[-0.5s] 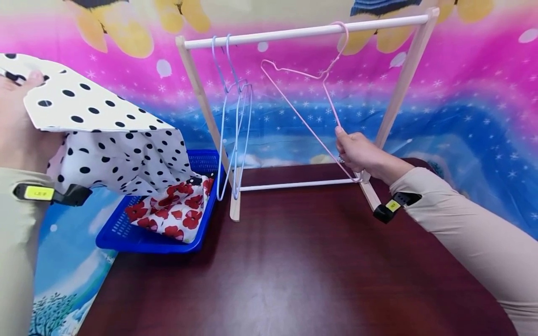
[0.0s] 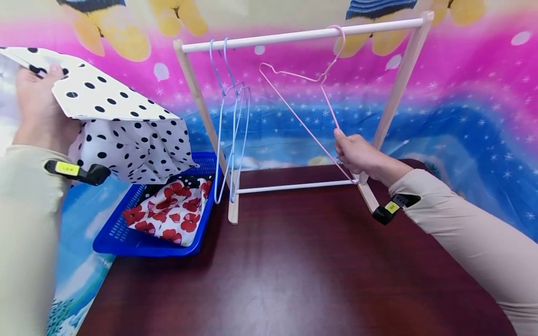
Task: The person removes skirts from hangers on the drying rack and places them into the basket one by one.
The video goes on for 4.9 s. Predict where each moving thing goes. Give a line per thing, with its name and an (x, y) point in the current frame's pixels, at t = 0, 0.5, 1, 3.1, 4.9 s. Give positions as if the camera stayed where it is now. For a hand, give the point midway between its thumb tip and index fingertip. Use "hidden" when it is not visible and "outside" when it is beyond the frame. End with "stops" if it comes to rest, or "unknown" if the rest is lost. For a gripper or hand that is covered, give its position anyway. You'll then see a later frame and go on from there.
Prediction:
white skirt with black polka dots: hidden (128, 154) (134, 175) (143, 221) hidden
pink wire hanger: (315, 105) (316, 105) (316, 106) (303, 105) (297, 107)
right hand: (342, 140) (344, 141) (342, 141) (330, 143) (324, 144)

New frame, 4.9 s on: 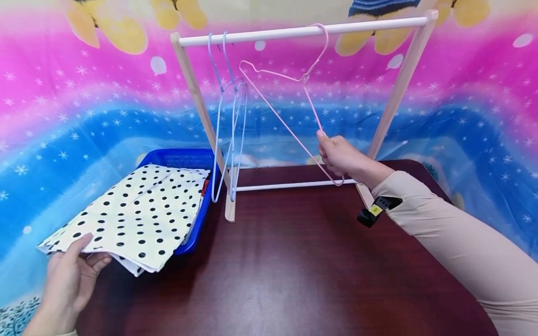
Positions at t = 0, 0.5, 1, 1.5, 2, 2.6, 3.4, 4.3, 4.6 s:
white skirt with black polka dots: hidden (136, 196) (146, 183) (156, 172) (171, 176) (177, 178) (177, 182) (171, 178) (170, 181)
pink wire hanger: (298, 105) (297, 105) (291, 106) (287, 106) (287, 107) (283, 106) stops
right hand: (325, 144) (321, 144) (317, 146) (313, 146) (313, 146) (310, 147) stops

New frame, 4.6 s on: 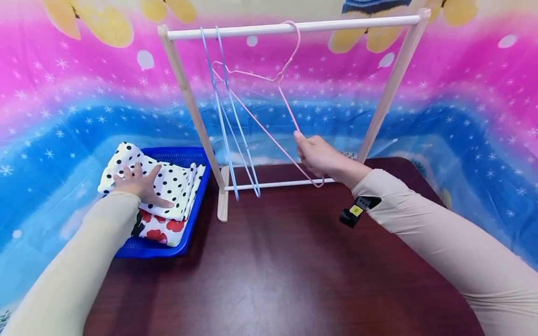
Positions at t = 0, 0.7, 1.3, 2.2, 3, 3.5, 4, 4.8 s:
pink wire hanger: (273, 104) (264, 107) (254, 107) (244, 109) (240, 112) (242, 111) stops
left hand: (166, 184) (169, 194) (173, 199) (175, 200) unknown
right hand: (301, 145) (294, 147) (285, 147) (272, 151) stops

